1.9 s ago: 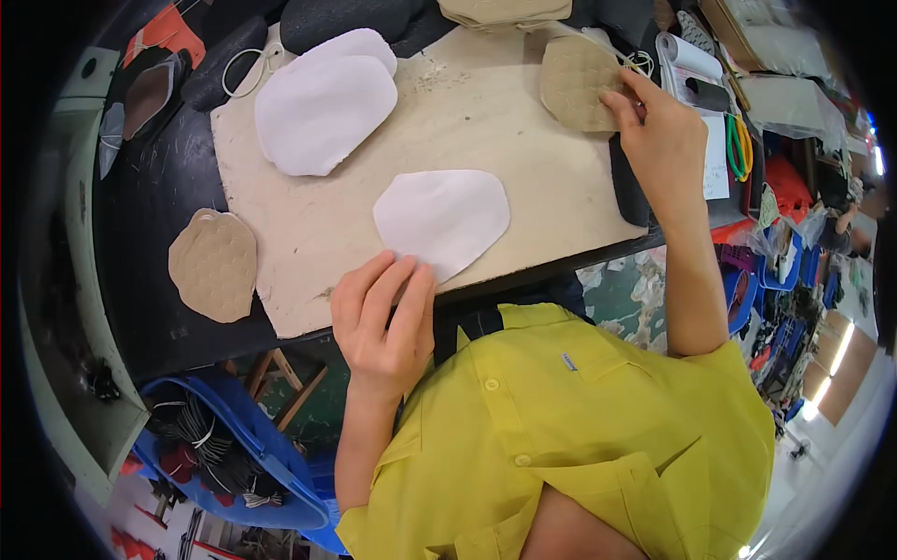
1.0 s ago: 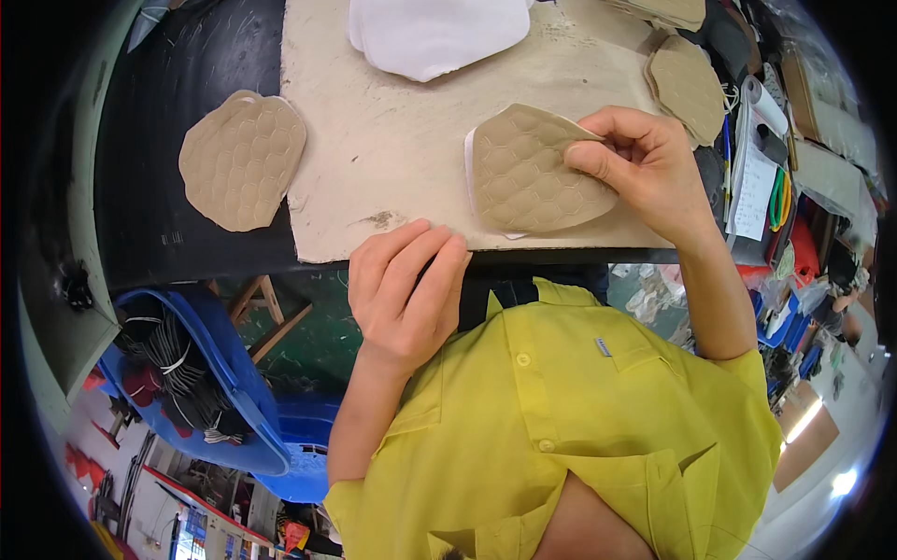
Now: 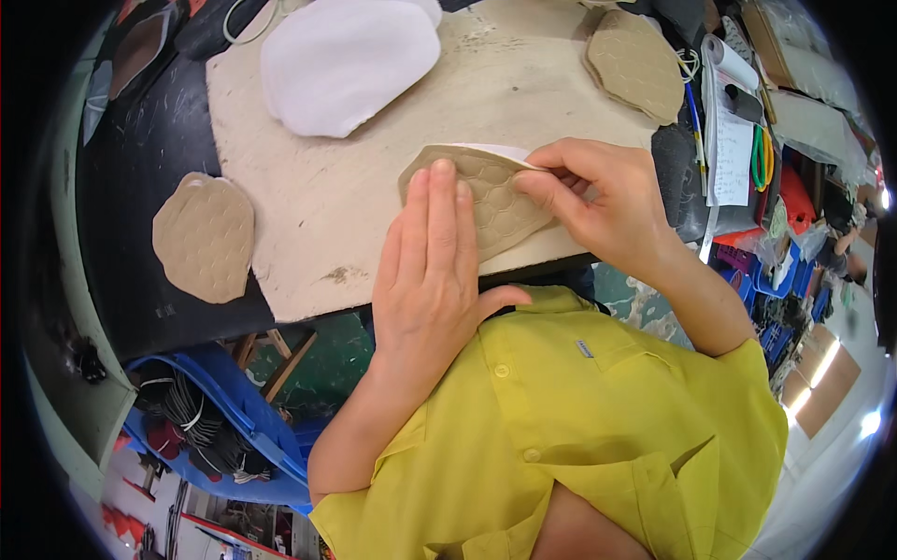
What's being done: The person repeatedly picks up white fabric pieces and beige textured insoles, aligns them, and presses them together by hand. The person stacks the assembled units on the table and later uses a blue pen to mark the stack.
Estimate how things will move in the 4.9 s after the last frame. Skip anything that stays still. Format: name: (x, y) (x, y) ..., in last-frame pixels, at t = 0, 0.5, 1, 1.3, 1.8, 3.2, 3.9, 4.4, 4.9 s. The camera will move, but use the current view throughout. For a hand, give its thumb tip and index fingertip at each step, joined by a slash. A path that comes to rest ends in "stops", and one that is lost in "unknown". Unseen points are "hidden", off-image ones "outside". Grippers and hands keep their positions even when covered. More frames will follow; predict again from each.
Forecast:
beige quilted insole pad: (479, 199) (474, 204) (480, 308) (453, 338) (187, 251) stops
beige quilted insole pad: (636, 64) (636, 64) (636, 64) (636, 64) (628, 67) (489, 193) (476, 196) (480, 198) (418, 258)
white fabric piece: (488, 151) (488, 153) (485, 303) (460, 335) hidden hidden hidden hidden hidden
white fabric piece: hidden hidden hidden (457, 183) (445, 179) (445, 179) (463, 162) (475, 150) (407, 233)
left hand: (519, 295)/(454, 187) (507, 307)/(487, 212) (450, 300)/(461, 294) (404, 359)/(394, 359) (345, 250)/(321, 220) (402, 293)/(397, 285) (468, 291)/(436, 251) (529, 290)/(475, 193) (384, 271)/(285, 191)
right hand: (516, 183)/(524, 170) (518, 197)/(541, 185) (530, 297)/(520, 253) (502, 162)/(511, 168) (647, 80)/(675, 62) (509, 181)/(520, 183) (498, 188)/(512, 172) (530, 183)/(544, 182) (490, 244)/(504, 228)

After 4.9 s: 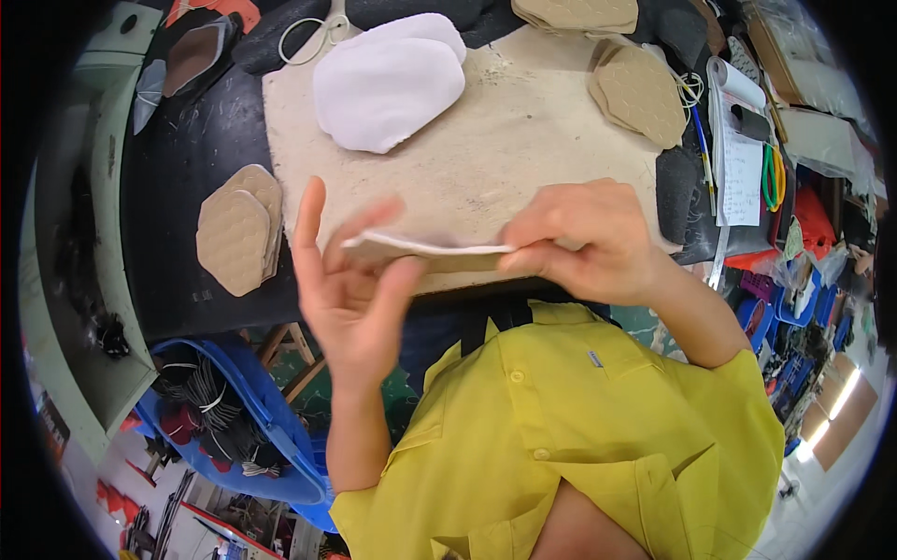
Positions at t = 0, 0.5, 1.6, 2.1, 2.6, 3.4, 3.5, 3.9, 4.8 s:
beige quilted insole pad: (442, 260) (241, 223) (239, 233) (239, 233) (239, 233) (239, 233) (239, 233) (239, 233) hidden
beige quilted insole pad: (643, 94) (643, 94) (543, 206) (494, 217) (493, 215) (486, 230) (474, 243) (424, 295) (246, 242)
white fabric piece: (388, 92) (402, 35) (439, 219) (439, 219) (455, 173) (489, 200) (484, 222) (426, 284) hidden
white fabric piece: hidden hidden hidden hidden hidden (491, 187) (483, 193) (474, 205) (477, 210)
left hand: (411, 268)/(331, 195) (254, 253)/(225, 229) (422, 303)/(414, 290) (460, 299)/(453, 277) (536, 294)/(479, 218) (475, 254)/(449, 187) (462, 247)/(406, 183) (362, 299)/(315, 275) (451, 285)/(452, 270)
right hand: (502, 248)/(515, 235) (456, 112)/(450, 84) (577, 183)/(570, 166) (513, 200)/(514, 191) (509, 202)/(510, 184) (543, 222)/(551, 209) (543, 237)/(551, 225) (546, 231)/(554, 192) (663, 98)/(671, 84)

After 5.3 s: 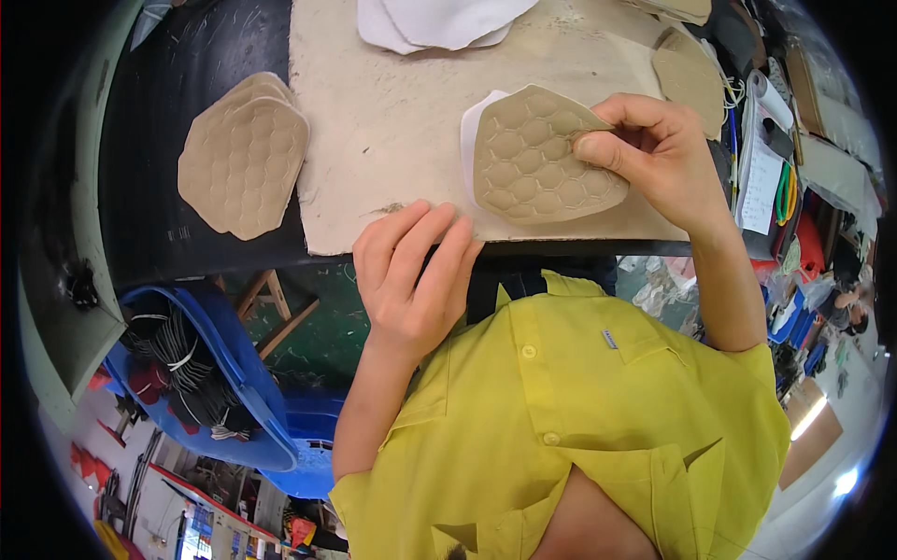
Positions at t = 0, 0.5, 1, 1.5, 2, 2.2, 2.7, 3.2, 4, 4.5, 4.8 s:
beige quilted insole pad: (545, 155) (534, 157) (524, 156) (529, 157) (549, 201) (574, 233) (259, 204) (241, 166) stops
beige quilted insole pad: (692, 81) (692, 81) (692, 81) (692, 81) (692, 81) (692, 81) (692, 81) (681, 79) (538, 152) (528, 156) (527, 155)
white fabric piece: (471, 137) (471, 137) (546, 116) (542, 152) (537, 193) (558, 223) hidden hidden hidden hidden hidden
white fabric piece: hidden hidden hidden hidden (515, 146) (505, 154) (493, 147) (493, 147) (493, 147) (521, 127) (537, 115)
left hand: (466, 241)/(463, 224) (458, 243)/(482, 208) (567, 245)/(517, 143) (550, 256)/(560, 165) (493, 210)/(478, 164) (497, 233)/(499, 221) (236, 241)/(187, 224) (364, 203)/(361, 189) (454, 232)/(460, 219) (482, 240)/(480, 192) (560, 253)/(516, 154)
right hand: (578, 145)/(579, 143) (559, 142)/(564, 143) (563, 152)/(570, 142) (574, 147)/(594, 142) (584, 206)/(607, 188) (582, 201)/(589, 152) (697, 107)/(712, 87) (696, 104)/(720, 92) (560, 134)/(560, 132) (550, 140)/(556, 128) (572, 151)/(579, 137)

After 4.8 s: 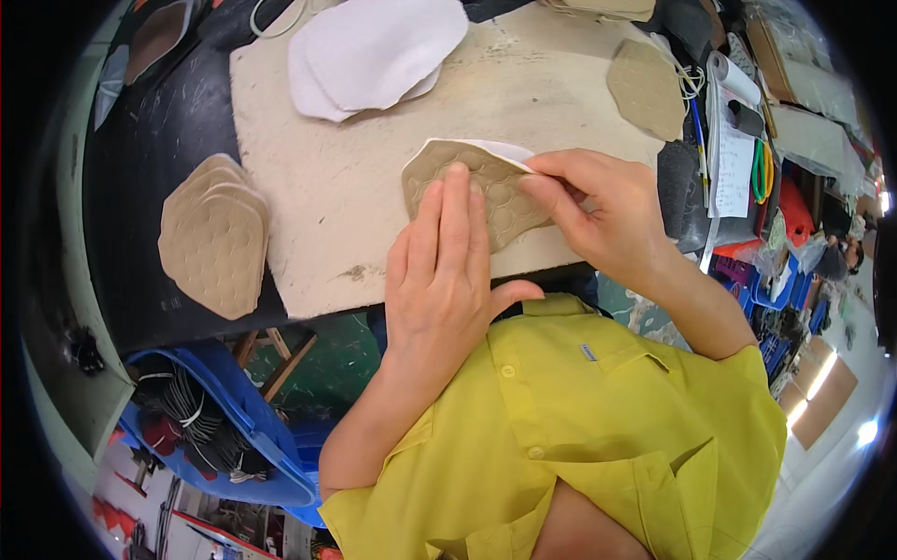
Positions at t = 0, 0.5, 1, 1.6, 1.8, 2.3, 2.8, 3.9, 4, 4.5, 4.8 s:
beige quilted insole pad: (479, 195) (469, 199) (489, 302) (489, 341) (249, 301) (207, 263) (207, 263) (207, 263) (207, 263) (207, 263) hidden
beige quilted insole pad: (646, 88) (646, 88) (646, 88) (646, 88) (646, 88) (664, 106) (492, 196) (480, 198) (474, 199) (411, 279) (214, 249)
white fabric piece: (488, 148) (487, 151) (479, 287) (488, 325) hidden hidden hidden hidden hidden hidden hidden
white fabric piece: hidden hidden hidden (481, 258) (481, 207) (481, 207) (481, 207) (489, 148) (486, 147) (390, 265) hidden
left hand: (527, 283)/(468, 195) (505, 275)/(478, 188) (444, 291)/(385, 228) (432, 341)/(445, 330) (227, 337)/(190, 314) (446, 262)/(450, 237) (428, 280)/(426, 271) (540, 288)/(461, 191) (541, 291)/(491, 195) (374, 301)/(287, 243) (231, 254)/(148, 269)
right hand: (522, 185)/(529, 168) (531, 189)/(537, 180) (567, 304)/(553, 263) (505, 202)/(519, 214) (578, 127)/(594, 117) (686, 122)/(683, 103) (506, 186)/(516, 185) (539, 185)/(544, 181) (536, 176)/(541, 177) (499, 240)/(499, 230) (220, 234)/(162, 167)

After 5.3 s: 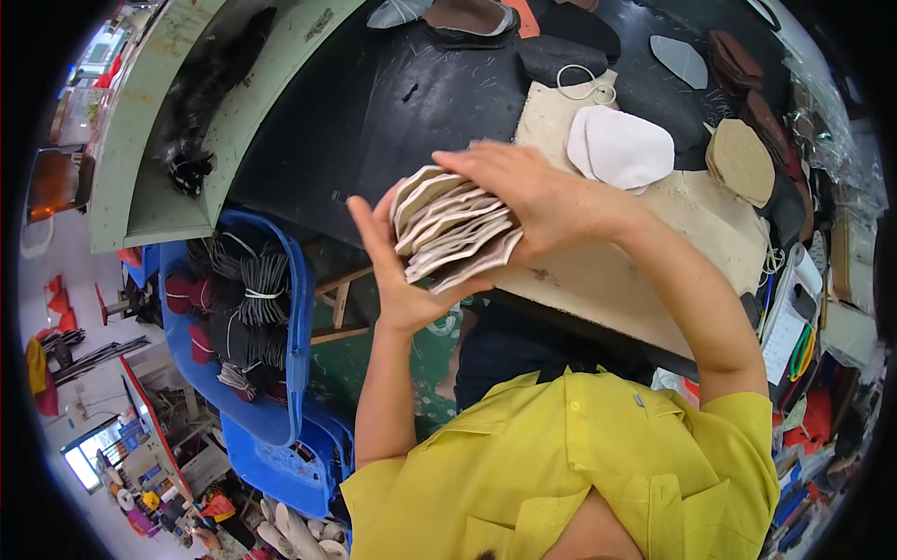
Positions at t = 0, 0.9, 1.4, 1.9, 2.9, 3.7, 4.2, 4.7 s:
beige quilted insole pad: (743, 160) (743, 160) (743, 160) (735, 159) (745, 184) (638, 277) (634, 276) (627, 277)
white fabric piece: (629, 147) (615, 151) (621, 231) (628, 269) (602, 249) (602, 249) (602, 249) (589, 241)
stack of beige lined pads: (451, 228) (395, 128) (400, 96) stops
left hand: (494, 284)/(343, 196) (380, 131)/(360, 113) (602, 220)/(577, 133) (620, 316)/(633, 275) (562, 297)/(573, 273) (572, 315)/(579, 295) (624, 346)/(622, 280) (623, 365)/(643, 288)
right hand: (493, 258)/(442, 152) (602, 159)/(613, 118) (642, 245)/(653, 223) (749, 167)/(767, 149) (769, 169)/(767, 170) (655, 272)/(653, 269) (652, 270)/(656, 264) (664, 282)/(671, 285)

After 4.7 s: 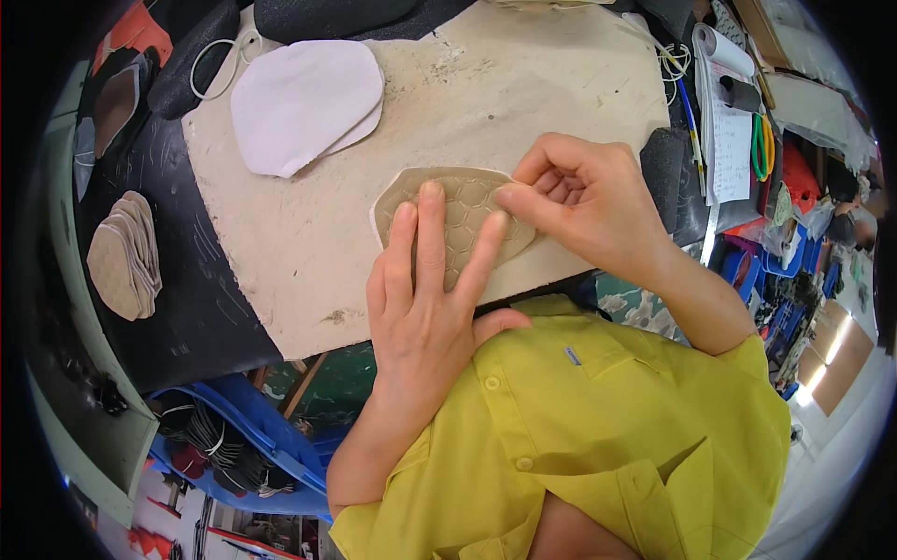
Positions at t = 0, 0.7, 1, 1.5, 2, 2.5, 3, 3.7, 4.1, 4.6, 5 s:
beige quilted insole pad: (454, 221) (462, 252) (202, 319) stops
beige quilted insole pad: outside outside outside outside outside (586, 277) (567, 285) (459, 222) (459, 215) (448, 220) (451, 219)
white fabric piece: (374, 217) (454, 236) hidden hidden hidden hidden hidden hidden hidden hidden hidden
white fabric piece: hidden (430, 203) (449, 225) (449, 225) (445, 216) (449, 215) (446, 211) (384, 213) (384, 213) (439, 172) (445, 168)
left hand: (523, 317)/(485, 221) (408, 283)/(332, 246) (204, 349)/(167, 337) (405, 303)/(377, 273) (525, 260)/(482, 192) (492, 211)/(471, 197) (477, 222)/(456, 194) (388, 308)/(382, 299) (446, 315)/(424, 284) (522, 293)/(437, 208) (524, 310)/(478, 211)
right hand: (508, 197)/(524, 191) (509, 256)/(517, 213) (569, 72)/(585, 12) outside outside (630, 245)/(609, 220) (585, 277)/(608, 255) (466, 197)/(474, 190) (468, 193)/(477, 184) (469, 214)/(469, 196) (496, 189)/(515, 185)

